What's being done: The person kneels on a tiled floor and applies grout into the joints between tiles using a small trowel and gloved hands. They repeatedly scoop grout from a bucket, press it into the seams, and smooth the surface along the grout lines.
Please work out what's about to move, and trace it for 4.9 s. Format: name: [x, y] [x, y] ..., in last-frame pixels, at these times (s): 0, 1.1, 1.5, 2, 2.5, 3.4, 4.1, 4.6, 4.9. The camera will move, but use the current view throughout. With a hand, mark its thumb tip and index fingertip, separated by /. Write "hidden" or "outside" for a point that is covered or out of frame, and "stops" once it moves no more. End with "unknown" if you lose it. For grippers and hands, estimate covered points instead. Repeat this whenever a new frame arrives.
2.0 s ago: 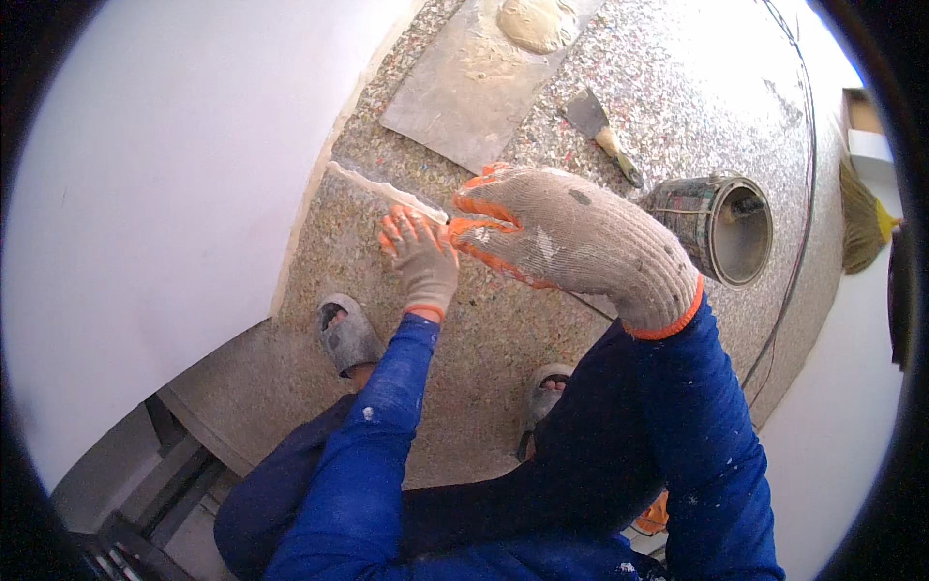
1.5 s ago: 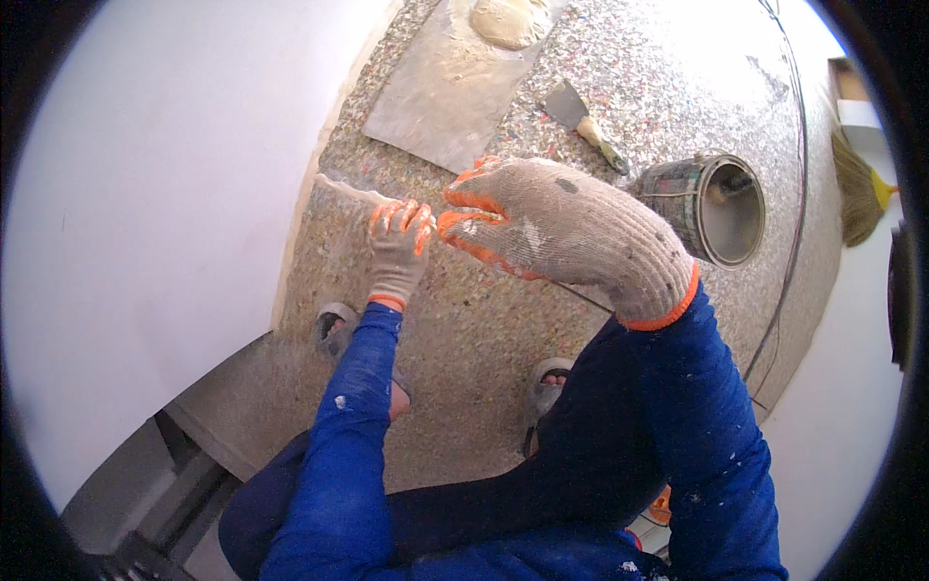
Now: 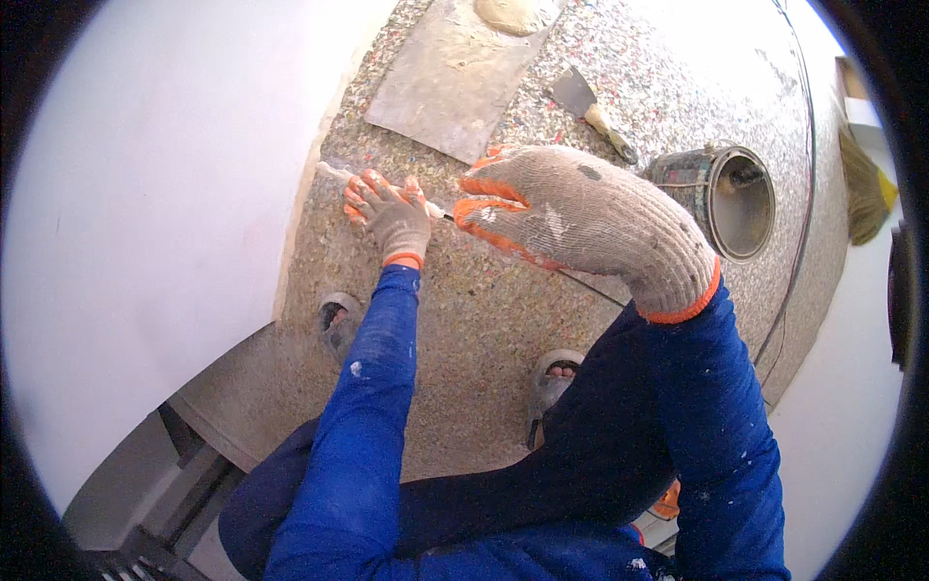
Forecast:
left hand: [419, 189]/[371, 176] [420, 194]/[373, 183] [388, 169]/[349, 156] [368, 161]/[329, 153] [385, 169]/[341, 162] [459, 204]/[421, 175] [685, 149]/[694, 160] [677, 65]/[675, 74] outside
right hand: [479, 235]/[486, 199] [483, 235]/[484, 194] [486, 227]/[488, 191] [478, 227]/[483, 187] [494, 236]/[500, 199] [735, 162]/[728, 170] [725, 187]/[713, 184] [697, 198]/[695, 184] [696, 192]/[696, 196]

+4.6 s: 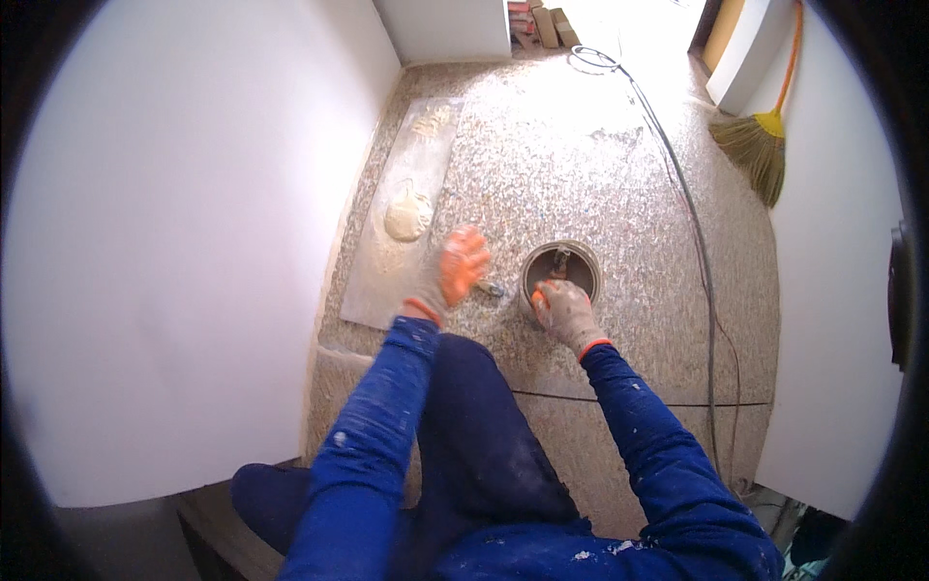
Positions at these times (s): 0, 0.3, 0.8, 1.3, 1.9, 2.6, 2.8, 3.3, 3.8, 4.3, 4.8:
piece of beige putty: hidden hidden hidden hidden hidden [397, 224] [383, 213] [338, 152] [344, 222] [353, 255] [354, 224]
left hand: [463, 232]/[483, 229] [382, 210]/[387, 215] [401, 241]/[419, 212] [413, 232]/[425, 213] [417, 236]/[424, 218] [396, 228]/[398, 212] [383, 211]/[385, 208] [336, 141]/[337, 136] [343, 205]/[349, 211] [358, 261]/[365, 245] [336, 203]/[346, 205]
right hand: [538, 296]/[541, 286] [542, 292]/[550, 293] [553, 299]/[563, 302] [550, 296]/[561, 301] [548, 293]/[559, 300] [551, 293]/[560, 297] [552, 294]/[561, 299] [553, 289]/[564, 289] [549, 261]/[554, 246] [384, 274]/[388, 254] [397, 232]/[401, 225]

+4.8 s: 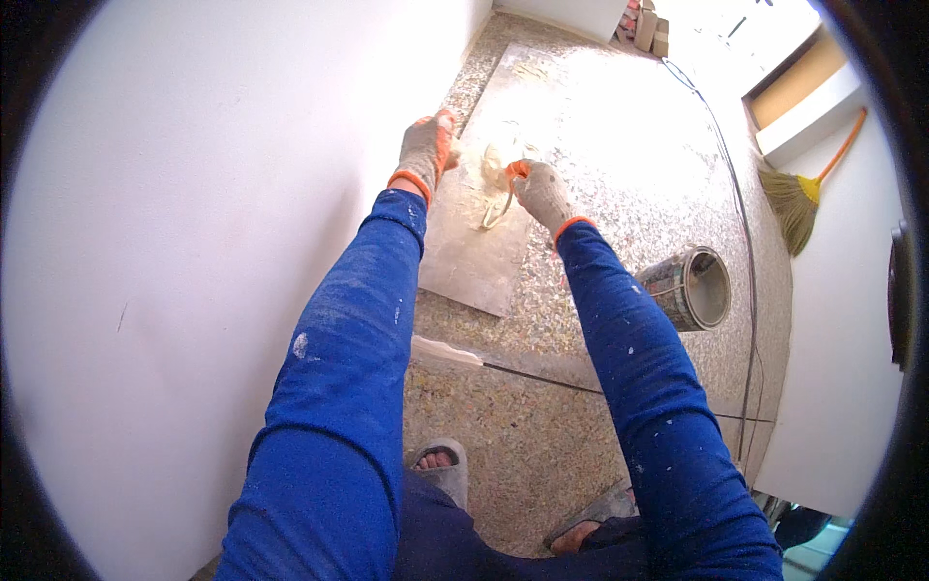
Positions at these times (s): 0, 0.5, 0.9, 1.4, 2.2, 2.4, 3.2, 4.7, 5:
piece of beige putty: [454, 153] [490, 155] [708, 260] hidden hidden hidden hidden [482, 367] [485, 367]
left hand: [452, 113]/[453, 123] [481, 105]/[489, 123] [632, 101]/[615, 117] [670, 215]/[652, 216] [726, 274]/[728, 265] [715, 264]/[711, 248] [656, 279]/[684, 282] [474, 365]/[467, 357] [461, 362]/[458, 357]
right hand: [509, 180]/[509, 173] [511, 145]/[516, 128] [704, 251]/[691, 225] [672, 290]/[670, 288] [715, 268]/[709, 254] [695, 276]/[689, 255] [658, 312]/[653, 279] [509, 382]/[508, 368] [519, 380]/[518, 371]

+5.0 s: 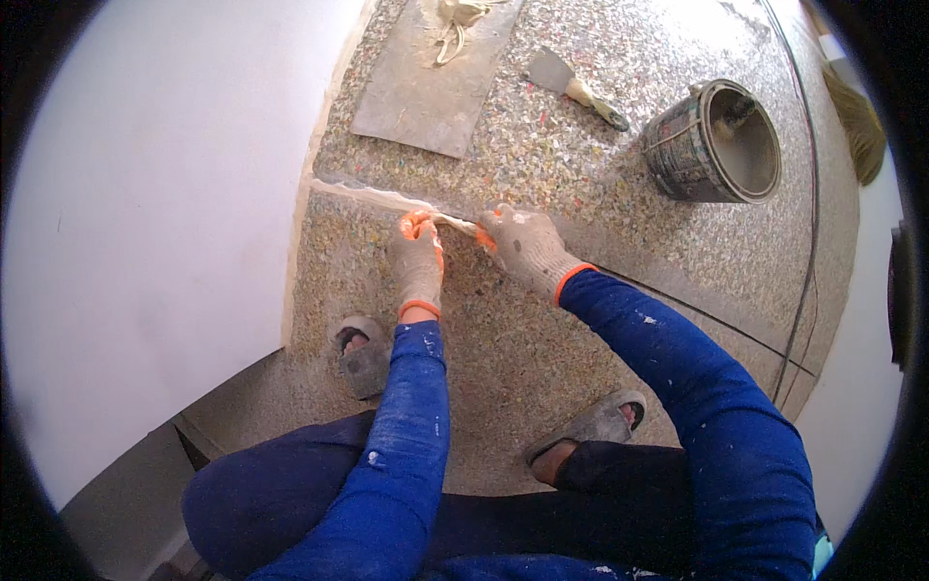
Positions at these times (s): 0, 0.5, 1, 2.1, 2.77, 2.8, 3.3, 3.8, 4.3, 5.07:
piece of beige putty: [456, 224] [464, 224] [472, 227] [474, 225] [495, 233] [495, 234] [496, 228] [492, 227] stops
left hand: [432, 218]/[428, 213] [433, 226]/[425, 213] [446, 227]/[443, 209] [433, 223]/[448, 206] [467, 232]/[479, 220] [467, 231]/[479, 219] [459, 226]/[461, 212] [447, 226]/[454, 212] [446, 229]/[444, 203] [463, 245]/[427, 208]
right hand: [494, 240]/[494, 230] [498, 237]/[502, 228] [510, 240]/[507, 230] [518, 244]/[516, 236] [536, 244]/[533, 239] [536, 242]/[533, 239] [536, 243]/[536, 225] stops

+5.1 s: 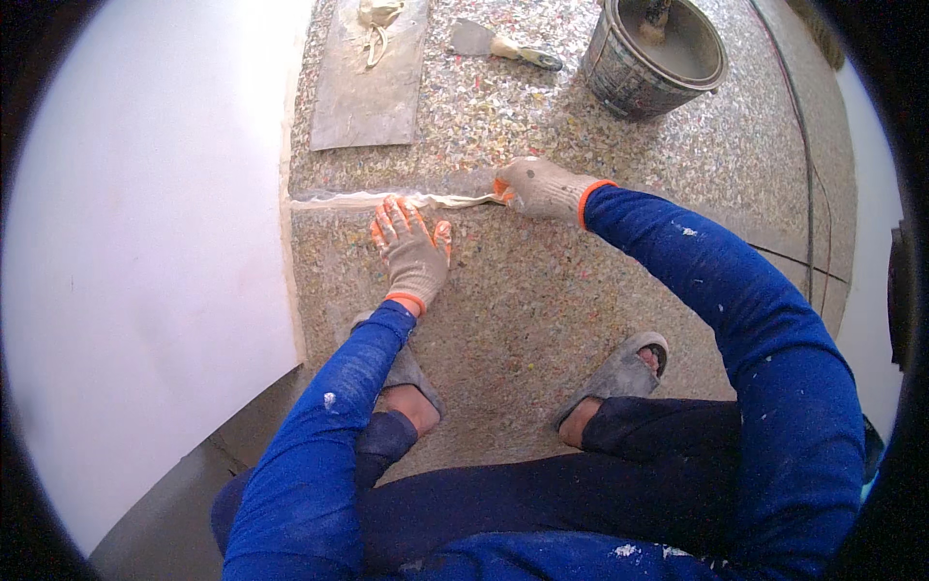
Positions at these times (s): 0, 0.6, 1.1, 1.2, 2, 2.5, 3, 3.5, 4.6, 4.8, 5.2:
piece of beige putty: [457, 200] [464, 199] [465, 200] [468, 199] [485, 200] [494, 200] [503, 201] [494, 201] [514, 200] [529, 198] [531, 199]
left hand: [442, 225]/[398, 199] [463, 211]/[413, 204] [444, 210]/[432, 190] [445, 209]/[441, 190] [465, 209]/[470, 191] [474, 208]/[479, 191] [494, 212]/[495, 193] [473, 208]/[476, 193] [505, 209]/[501, 191] [518, 216]/[519, 193] [512, 213]/[512, 191]
right hand: [512, 201]/[505, 193] [513, 202]/[504, 190] [510, 201]/[504, 192] [510, 201]/[505, 193] [515, 207]/[504, 198] [519, 207]/[507, 197] [519, 205]/[511, 187] [529, 205]/[520, 190] [526, 201]/[528, 191] [540, 206]/[535, 192] [563, 200]/[554, 184]

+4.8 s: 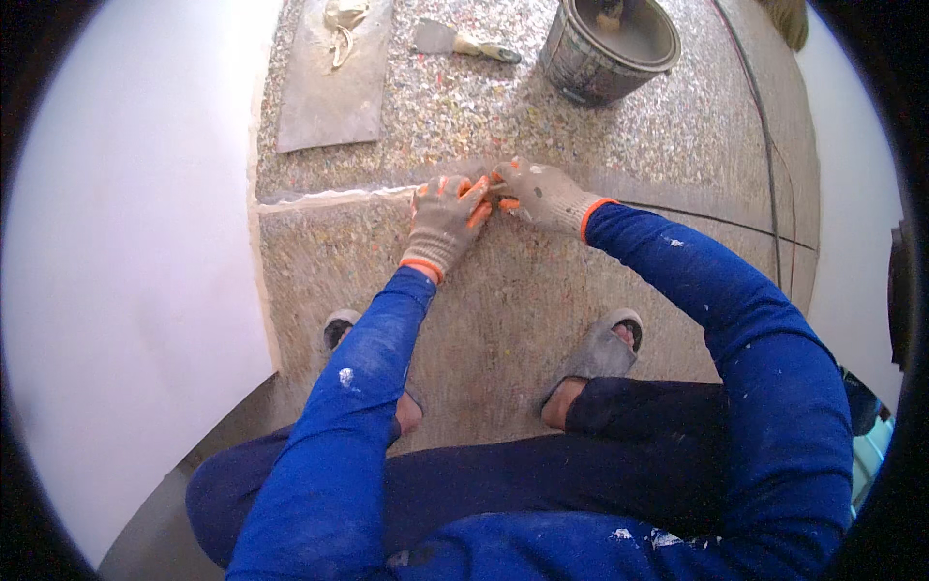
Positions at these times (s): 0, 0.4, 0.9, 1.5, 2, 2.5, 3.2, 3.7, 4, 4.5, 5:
left hand: [484, 206]/[483, 183] [477, 204]/[476, 183] [490, 200]/[491, 186] [490, 203]/[491, 182] [485, 198]/[487, 178] [462, 232]/[426, 208] [450, 207]/[403, 201] [459, 213]/[414, 202] [440, 212]/[397, 198] [441, 199]/[404, 185] [479, 208]/[484, 186]
right hand: [505, 195]/[499, 181] [527, 187]/[517, 173] [525, 193]/[519, 185] [515, 193]/[510, 182] [543, 200]/[530, 186] [554, 202]/[538, 178] [545, 200]/[541, 190] [545, 196]/[537, 187] [543, 196]/[535, 183] [543, 196]/[535, 183] [543, 199]/[537, 191]

